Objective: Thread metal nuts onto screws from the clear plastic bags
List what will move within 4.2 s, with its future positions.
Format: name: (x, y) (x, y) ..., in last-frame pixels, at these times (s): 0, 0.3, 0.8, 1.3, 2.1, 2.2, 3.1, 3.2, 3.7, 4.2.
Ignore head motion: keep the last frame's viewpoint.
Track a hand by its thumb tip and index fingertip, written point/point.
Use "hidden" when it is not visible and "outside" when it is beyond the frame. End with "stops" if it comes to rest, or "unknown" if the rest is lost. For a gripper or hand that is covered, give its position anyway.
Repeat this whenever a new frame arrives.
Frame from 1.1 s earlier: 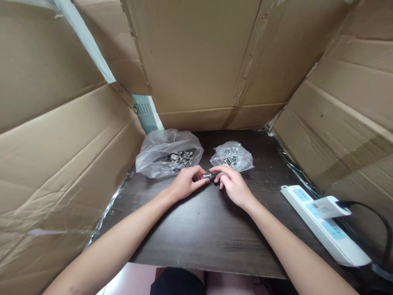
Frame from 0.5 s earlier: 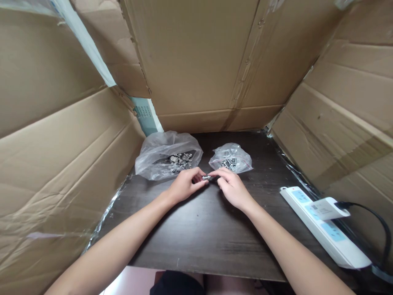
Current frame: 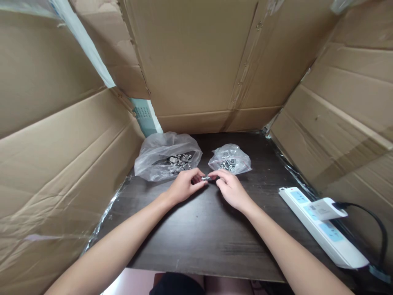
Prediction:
right hand: (217, 179)/(207, 177) (218, 179)/(207, 179) (218, 179)/(207, 176) (217, 181)/(208, 181) (233, 170)/(224, 170) (223, 169)/(215, 166) (213, 183)/(208, 176) (212, 183)/(208, 176) (211, 183)/(210, 183) (214, 183)/(207, 177)

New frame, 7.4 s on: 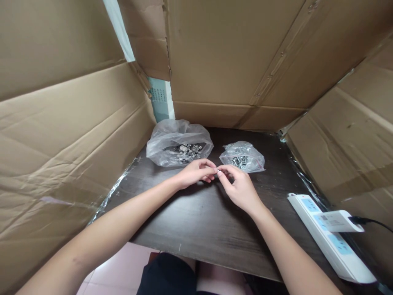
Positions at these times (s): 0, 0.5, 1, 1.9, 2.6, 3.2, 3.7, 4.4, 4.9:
left hand: (220, 171)/(216, 169) (219, 170)/(214, 170) (220, 174)/(215, 170) (215, 172)/(213, 162) (215, 172)/(213, 165) (217, 170)/(213, 163) (220, 173)/(217, 167) (224, 180)/(223, 174) (217, 166)/(213, 157)
right hand: (219, 171)/(215, 172) (219, 172)/(215, 171) (218, 172)/(215, 171) (220, 177)/(212, 169) (217, 177)/(212, 168) (217, 177)/(212, 164) (217, 177)/(213, 168) (218, 179)/(213, 173) (237, 169)/(225, 157)

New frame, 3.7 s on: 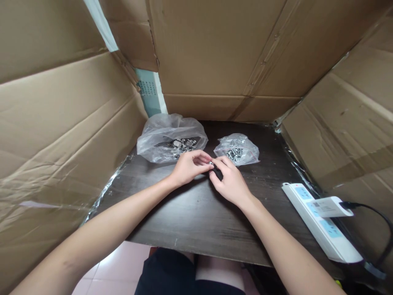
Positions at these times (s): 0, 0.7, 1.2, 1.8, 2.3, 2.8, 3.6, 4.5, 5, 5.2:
small silver screw with nut: (211, 164) (215, 168) (211, 157) (215, 163) (211, 156) (212, 158) (214, 161) (211, 164) (215, 167) (216, 170)
left hand: (214, 167)/(211, 161) (218, 174)/(216, 168) (210, 160)/(207, 151) (214, 166)/(212, 159) (211, 160)/(206, 151) (212, 162)/(207, 154) (214, 166)/(210, 157) (214, 168)/(209, 161) (219, 173)/(214, 168) (218, 173)/(215, 170)
right hand: (212, 171)/(207, 162) (212, 173)/(207, 167) (230, 162)/(218, 150) (227, 153)/(210, 159) (218, 170)/(213, 154) (221, 170)/(213, 159) (218, 164)/(213, 161) (217, 176)/(208, 160) (216, 175)/(210, 170) (215, 174)/(210, 170)

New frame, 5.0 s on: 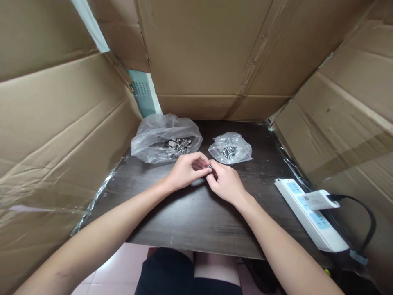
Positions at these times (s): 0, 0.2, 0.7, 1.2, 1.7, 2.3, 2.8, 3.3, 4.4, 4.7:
small silver screw with nut: (209, 166) (210, 169) (205, 157) (207, 163) (204, 159) (211, 164) (210, 164) stops
left hand: (212, 172)/(208, 167) (212, 172)/(209, 169) (205, 163)/(202, 154) (206, 167)/(204, 157) (202, 161)/(205, 152) (210, 169)/(206, 157) (209, 168)/(205, 162) (208, 168)/(206, 163) stops
right hand: (210, 174)/(205, 170) (209, 173)/(204, 169) (223, 151)/(203, 159) (221, 154)/(206, 156) (223, 157)/(210, 151) (215, 160)/(212, 163) (215, 156)/(212, 168) (216, 158)/(210, 161) (208, 164)/(208, 170) (213, 169)/(210, 162)

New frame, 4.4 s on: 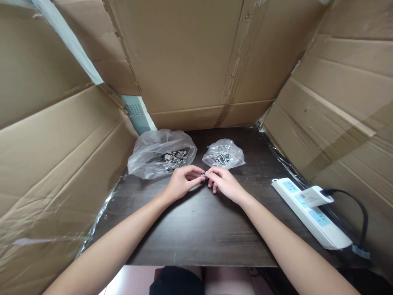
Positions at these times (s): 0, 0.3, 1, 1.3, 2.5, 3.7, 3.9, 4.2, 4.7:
left hand: (206, 180)/(205, 175) (206, 178)/(203, 175) (204, 176)/(201, 172) (207, 180)/(204, 176) (206, 179)/(203, 174) (205, 178)/(200, 174) (204, 176)/(198, 171) stops
right hand: (204, 174)/(205, 179) (209, 179)/(205, 172) (212, 178)/(205, 172) (206, 175)/(205, 180) (203, 173)/(204, 178) (212, 179)/(205, 179) (212, 181)/(203, 177) (212, 180)/(203, 177) (204, 171)/(203, 176)

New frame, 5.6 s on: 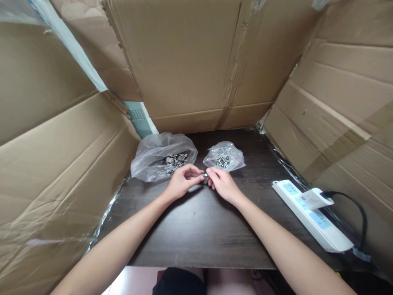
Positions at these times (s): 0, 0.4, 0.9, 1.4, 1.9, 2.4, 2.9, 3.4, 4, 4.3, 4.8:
right hand: (206, 170)/(208, 179) (208, 167)/(212, 183) (209, 168)/(209, 175) (206, 176)/(207, 174) (204, 177)/(206, 175) (206, 179)/(206, 176) (207, 178)/(206, 175) (206, 179)/(207, 176) (206, 177)/(207, 178) (207, 176)/(207, 177) (204, 177)/(205, 176)

